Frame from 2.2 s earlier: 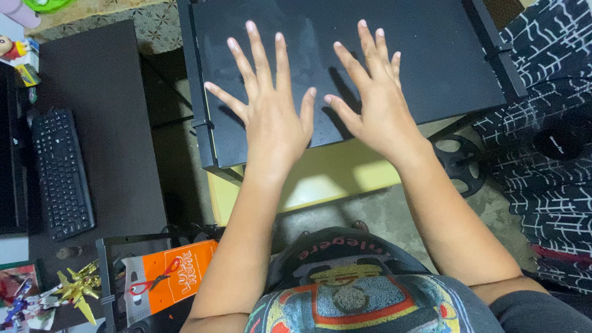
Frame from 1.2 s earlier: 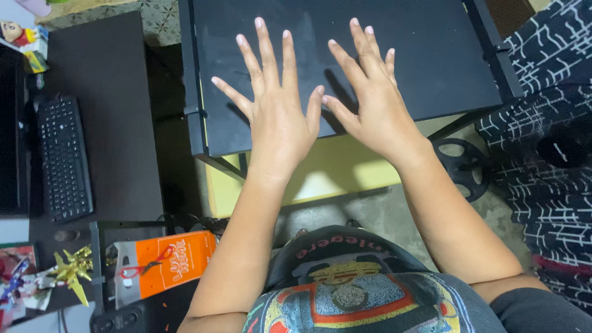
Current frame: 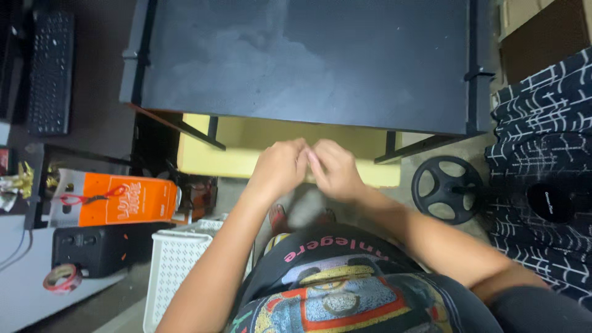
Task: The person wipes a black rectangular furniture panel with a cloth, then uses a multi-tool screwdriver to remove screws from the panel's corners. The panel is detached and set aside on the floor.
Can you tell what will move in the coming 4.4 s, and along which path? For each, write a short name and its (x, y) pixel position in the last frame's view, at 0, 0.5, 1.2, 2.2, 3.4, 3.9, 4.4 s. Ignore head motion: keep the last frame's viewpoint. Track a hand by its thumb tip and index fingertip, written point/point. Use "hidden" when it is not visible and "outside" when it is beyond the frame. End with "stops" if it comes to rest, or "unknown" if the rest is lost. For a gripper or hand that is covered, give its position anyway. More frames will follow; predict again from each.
round multicolored cloth: hidden hidden (321, 156) (338, 88) outside outside outside
left hand: (307, 148)/(304, 150) (335, 139)/(335, 131) (314, 172)/(307, 164) (191, 62)/(165, 50) (188, 49)/(183, 60) (175, 38)/(182, 57) (173, 35)/(182, 53)
right hand: (313, 157)/(313, 156) (327, 135)/(331, 125) (327, 174)/(323, 163) (351, 51)/(346, 50) (253, 17)/outside outside outside

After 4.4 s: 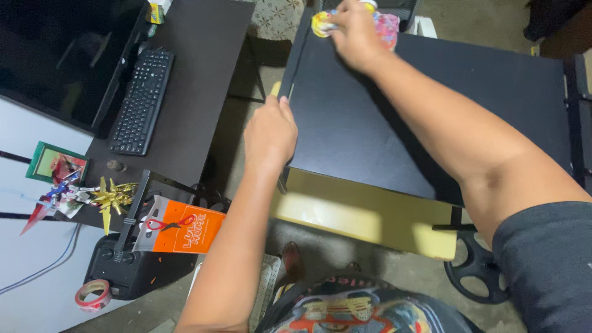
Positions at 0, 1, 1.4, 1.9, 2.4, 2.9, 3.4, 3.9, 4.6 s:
round multicolored cloth: (361, 25) (441, 165) (406, 158) (339, 116) (334, 112) (326, 23) (318, 124) (312, 147) (322, 134)
left hand: (282, 98)/(278, 111) (289, 105)/(272, 114) (291, 105)/(274, 113) (284, 102)/(275, 114) (271, 99)/(278, 115) (279, 105)/(283, 120) (266, 113)/(273, 112) (259, 126)/(271, 107) (266, 126)/(264, 118)
right hand: (322, 30)/(323, 16) (417, 159)/(416, 148) (385, 164)/(376, 151) (317, 131)/(307, 121) (308, 120)/(296, 109) (310, 9)/(308, 2) (299, 132)/(284, 118) (286, 148)/(275, 131) (297, 131)/(293, 120)

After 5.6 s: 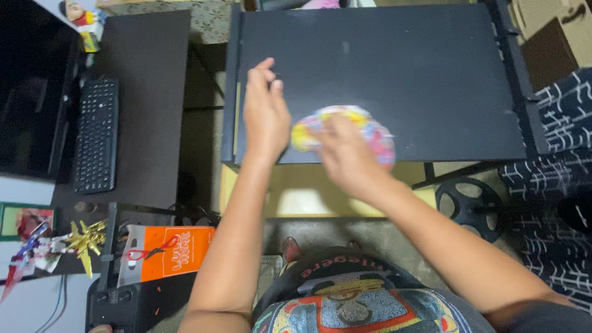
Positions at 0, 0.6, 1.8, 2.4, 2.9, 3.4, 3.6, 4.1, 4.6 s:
round multicolored cloth: (347, 134) (471, 135) (489, 89) (479, 45) (458, 25) (405, 7) (394, 14) (365, 9) (340, 9)
small black hook: (274, 79) (286, 71) (408, 75) (417, 74) (420, 74) (418, 75) (359, 74) (354, 77) (356, 80)
left hand: (275, 83)/(272, 78) (283, 79)/(279, 60) (404, 80)/(403, 67) (414, 81)/(412, 69) (418, 78)/(416, 72) (415, 83)/(413, 76) (361, 85)/(359, 76) (356, 85)/(353, 78) (355, 89)/(352, 77)
right hand: (323, 153)/(311, 132) (430, 155)/(427, 133) (465, 89)/(462, 68) (452, 33)/(454, 30) (429, 21)/(434, 5) (369, 15)/(359, 1) (363, 24)/(353, 14) (340, 21)/(325, 10) (318, 12)/(306, 3)

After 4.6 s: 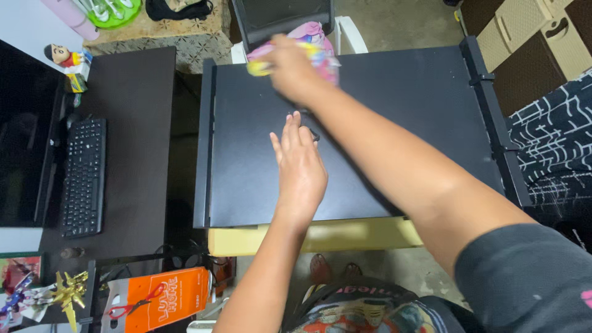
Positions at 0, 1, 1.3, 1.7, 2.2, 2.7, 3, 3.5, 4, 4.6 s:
round multicolored cloth: (298, 62) (431, 138) (441, 124) (515, 143) (562, 173) (547, 174) (527, 141) (491, 105) (504, 103) (488, 102)
small black hook: (313, 136) (305, 132) (308, 135) (421, 144) (524, 134) (516, 130) (498, 99) (442, 77) hidden hidden
small black hook: (507, 150) (507, 150) (507, 150) (507, 150) (507, 150) (492, 142) (474, 104) (432, 85) hidden hidden
small black hook: (482, 79) (482, 79) (482, 79) (482, 79) (482, 79) (482, 79) (482, 79) (461, 73) hidden hidden
left hand: (311, 145)/(308, 133) (306, 142)/(303, 135) (308, 143)/(305, 136) (413, 153)/(414, 145) (530, 145)/(517, 136) (519, 140)/(508, 130) (498, 107)/(489, 101) (446, 78)/(439, 80) (450, 67)/(448, 81) (458, 85)/(449, 82)
right hand: (277, 67)/(265, 59) (407, 136)/(401, 111) (416, 111)/(412, 92) (540, 132)/(538, 114) (553, 142)/(551, 120) (527, 149)/(524, 139) (522, 110)/(516, 99) (485, 76)/(482, 67) (476, 80)/(477, 69) (480, 124)/(484, 121)

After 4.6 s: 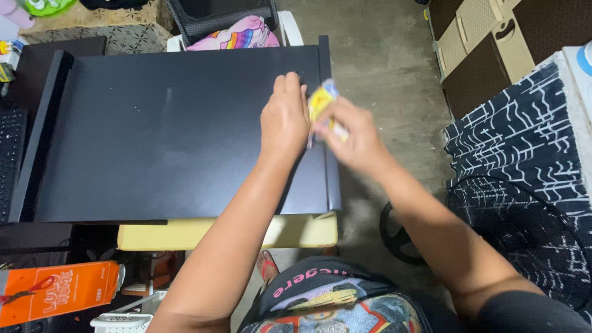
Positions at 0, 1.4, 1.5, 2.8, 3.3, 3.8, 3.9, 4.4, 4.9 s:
round multicolored cloth: (324, 109) (322, 35) (338, 96) (249, 112) (252, 163) (137, 121) (131, 140) (266, 200) (193, 160)
small black hook: hidden (281, 69) (280, 81) (85, 164) (75, 162) (62, 159) (57, 157) (84, 158) (97, 157)
small black hook: hidden (283, 73) (284, 84) (122, 156) (114, 153) (105, 146) (101, 144) (120, 146) (123, 146)
small black hook: hidden (283, 71) (282, 83) (88, 165) (78, 163) (65, 156) (59, 155) (87, 160) (99, 160)
left hand: (302, 89)/(295, 86) (285, 74)/(281, 72) (271, 69)/(273, 70) (72, 158)/(93, 157) (62, 157)/(80, 154) (57, 161)/(73, 153) (53, 164)/(67, 153) (71, 153)/(88, 151) (81, 151)/(96, 151)
right hand: (317, 131)/(322, 128) (308, 55)/(312, 46) (311, 118)/(313, 108) (221, 116)/(216, 89) (235, 182)/(236, 146) (111, 147)/(108, 116) (111, 169)/(108, 151) (239, 205)/(240, 172) (158, 172)/(162, 140)

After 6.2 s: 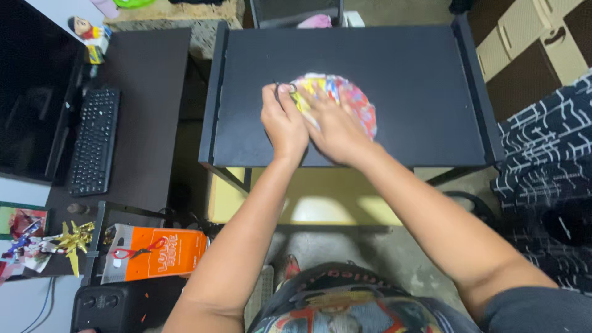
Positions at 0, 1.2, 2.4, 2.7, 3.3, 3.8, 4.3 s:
round multicolored cloth: (335, 106) (305, 219) (319, 193) (316, 193) (326, 203) stops
small black hook: (285, 91) (265, 199) (310, 191) (310, 192) (321, 194) (333, 197) (333, 197)
small black hook: (287, 91) (266, 201) (310, 191) (310, 192) (321, 194) (333, 197) (333, 197)
small black hook: (287, 91) (266, 201) (310, 191) (310, 192) (321, 194) (333, 197) (333, 197)
left hand: (282, 87)/(286, 90) (268, 197)/(272, 195) (302, 196)/(305, 192) (306, 193)/(305, 191) (315, 202)/(307, 212) (373, 201)/(366, 197) (441, 217)/(419, 207)
right hand: (304, 123)/(301, 93) (319, 202)/(319, 227) (318, 217)/(313, 198) (310, 214)/(307, 195) (344, 194)/(346, 191) (368, 174)/(365, 172) (426, 199)/(420, 200)

